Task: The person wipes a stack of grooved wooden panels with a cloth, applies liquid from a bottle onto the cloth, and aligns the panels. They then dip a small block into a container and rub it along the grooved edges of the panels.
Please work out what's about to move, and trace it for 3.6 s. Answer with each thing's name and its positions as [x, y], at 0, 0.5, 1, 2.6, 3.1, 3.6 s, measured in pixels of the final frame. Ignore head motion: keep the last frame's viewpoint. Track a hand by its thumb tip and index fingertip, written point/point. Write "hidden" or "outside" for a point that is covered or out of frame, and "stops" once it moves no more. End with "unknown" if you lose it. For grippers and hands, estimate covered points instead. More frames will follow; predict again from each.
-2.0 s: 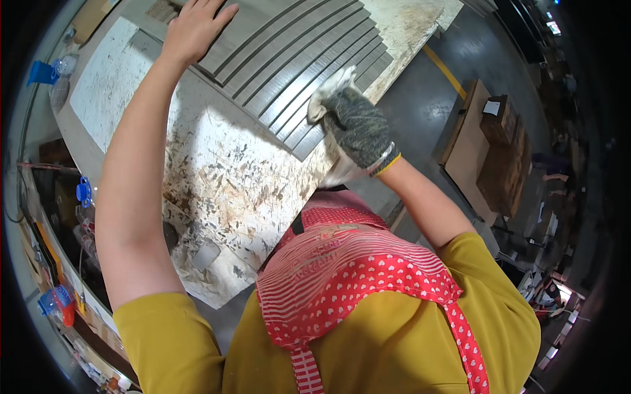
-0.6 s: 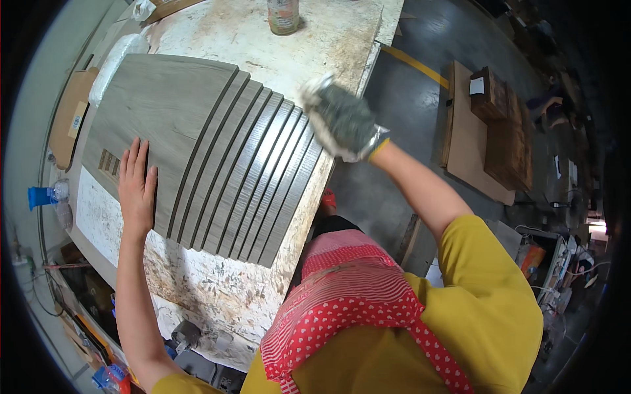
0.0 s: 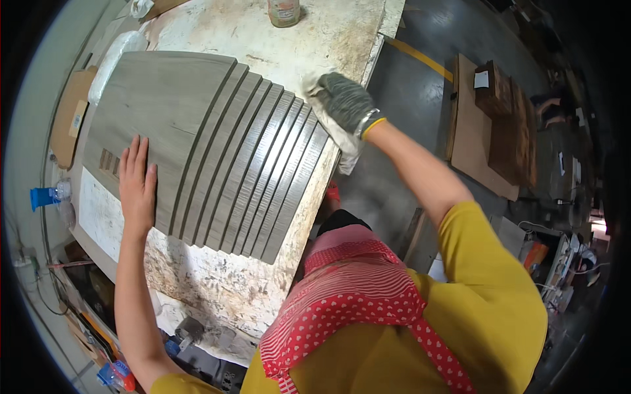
stained white cloth: [333, 123] [340, 121] [343, 121] [289, 193] [279, 242] [286, 110]
right hand: [313, 100]/[318, 88] [321, 81]/[330, 82] [335, 88]/[334, 82] [293, 180]/[287, 164] [273, 236]/[248, 218] [270, 109]/[259, 87]

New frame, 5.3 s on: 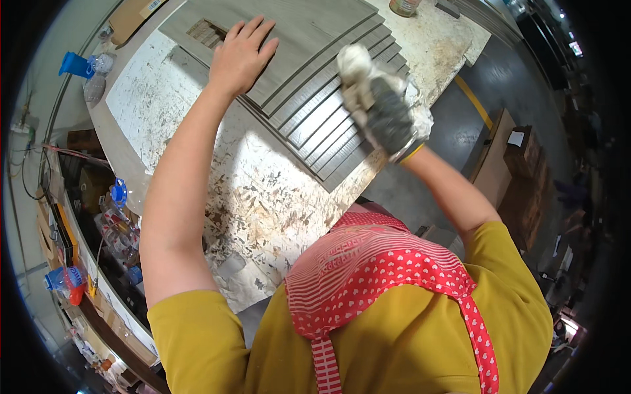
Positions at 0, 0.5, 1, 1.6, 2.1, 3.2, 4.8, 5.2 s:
stack of gray wooden panels: [291, 64] [291, 64] [291, 64] [291, 64] [291, 64] [291, 64] [294, 100] [316, 80]
stained white cloth: [363, 84] [297, 63] [299, 144] [421, 32] [392, 56] [420, 46] stops
right hand: [369, 94]/[358, 85] [307, 126]/[291, 110] [299, 170]/[298, 148] [404, 41]/[399, 26] [392, 22]/[394, 6] outside [417, 58]/[403, 55] [401, 137]/[399, 141]

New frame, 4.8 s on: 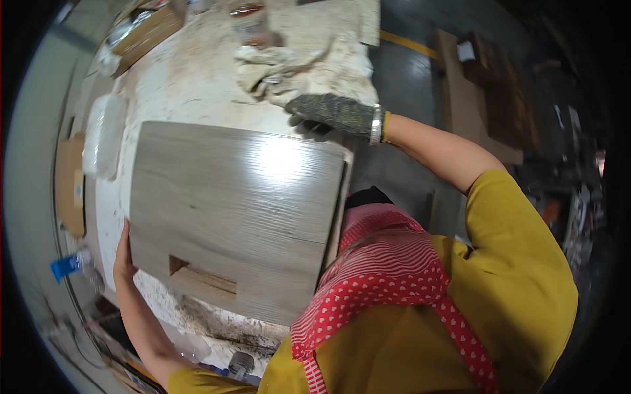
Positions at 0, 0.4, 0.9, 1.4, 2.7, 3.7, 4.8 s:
stack of gray wooden panels: [237, 217] [237, 207] [229, 206] [240, 224] [244, 220] [238, 236] [225, 232]
left hand: [127, 221]/[144, 221] [131, 213]/[144, 208] [152, 269]/[159, 260] [253, 326]/[257, 307] [239, 326]/[241, 302] [273, 332]/[253, 332] [263, 324]/[234, 326]
right hand: [309, 117]/[296, 118] [343, 205]/[345, 203] [317, 155]/[317, 153] [247, 117]/[234, 114] [272, 147]/[247, 121] [301, 132]/[292, 118] [315, 162]/[289, 140]

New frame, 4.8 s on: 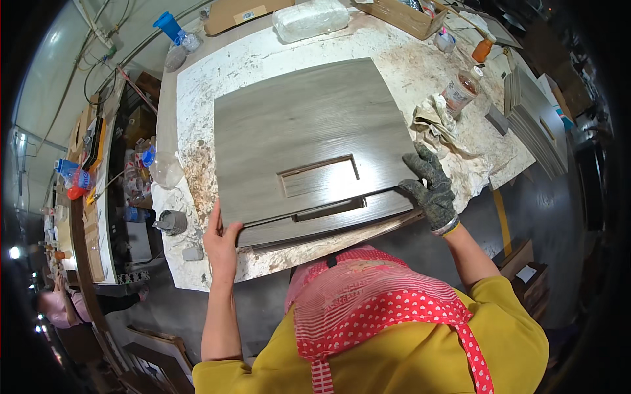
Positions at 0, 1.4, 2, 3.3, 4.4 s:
stack of gray wooden panels: [311, 150] [321, 157] [318, 160] [310, 151] [315, 156]
left hand: [237, 222]/[219, 198] [245, 245]/[215, 223] [252, 244]/[228, 223] [259, 239]/[246, 224] [257, 244]/[242, 229]
right hand: [400, 188]/[405, 160] [403, 210]/[421, 169] [406, 205]/[420, 168] [407, 203]/[418, 181] [400, 211]/[408, 186]

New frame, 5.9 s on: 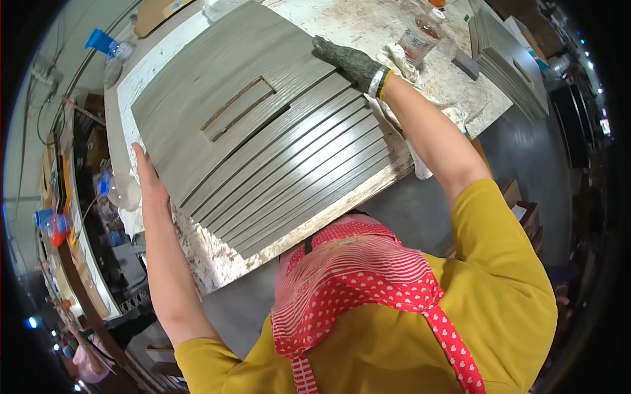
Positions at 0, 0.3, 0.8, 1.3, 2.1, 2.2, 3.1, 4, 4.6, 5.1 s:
stack of gray wooden panels: [256, 128] [258, 126] [264, 126] [264, 125] [263, 126] [266, 125] [265, 126] [246, 116] stops
small gray scraper block: [171, 267] [171, 267] [171, 267] [171, 267] [171, 267] [171, 267] [171, 267] [163, 261] [137, 236] [138, 237]
thin metal spatula: [136, 247] [136, 247] [136, 247] [136, 247] [136, 247] [136, 247] [136, 247] [144, 239] [137, 230] [137, 228]
left hand: [130, 152]/[149, 149] [148, 127]/[168, 126] [153, 150]/[175, 145] [186, 191]/[182, 177] [198, 209]/[191, 198] [227, 223]/[210, 214] [254, 246]/[225, 232] [137, 242]/[134, 239] [119, 231]/[122, 232] [123, 228]/[127, 230]
right hand: [321, 45]/[321, 39] [326, 52]/[321, 46] [360, 64]/[361, 85] [365, 88]/[352, 74] [366, 99]/[361, 83] [365, 119]/[365, 99] [371, 140]/[384, 110] [175, 268]/[170, 253] [150, 229]/[135, 220] [148, 225]/[136, 225]

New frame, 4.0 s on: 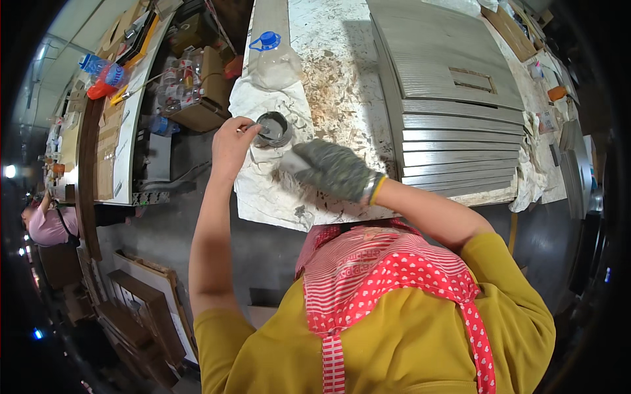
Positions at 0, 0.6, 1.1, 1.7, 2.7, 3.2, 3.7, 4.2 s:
small gray scraper block: [293, 163] [292, 115] [279, 119] [289, 136] [287, 128] [275, 126] [293, 142] [442, 175]
thin metal spatula: [258, 129] [258, 114] [257, 113] [262, 128] [258, 127] [256, 126] [264, 127] hidden
left hand: [252, 127]/[245, 122] [242, 100]/[240, 105] [246, 101]/[246, 107] [241, 133]/[243, 137] [239, 134]/[241, 139] [242, 128]/[240, 134] [246, 127]/[243, 131] [326, 63]/[333, 44]
right hand: [300, 179]/[299, 160] [311, 119]/[298, 97] [300, 115]/[281, 106] [300, 122]/[284, 130] [300, 113]/[286, 117] [278, 135]/[286, 121] [306, 129]/[288, 132] [452, 188]/[439, 172]

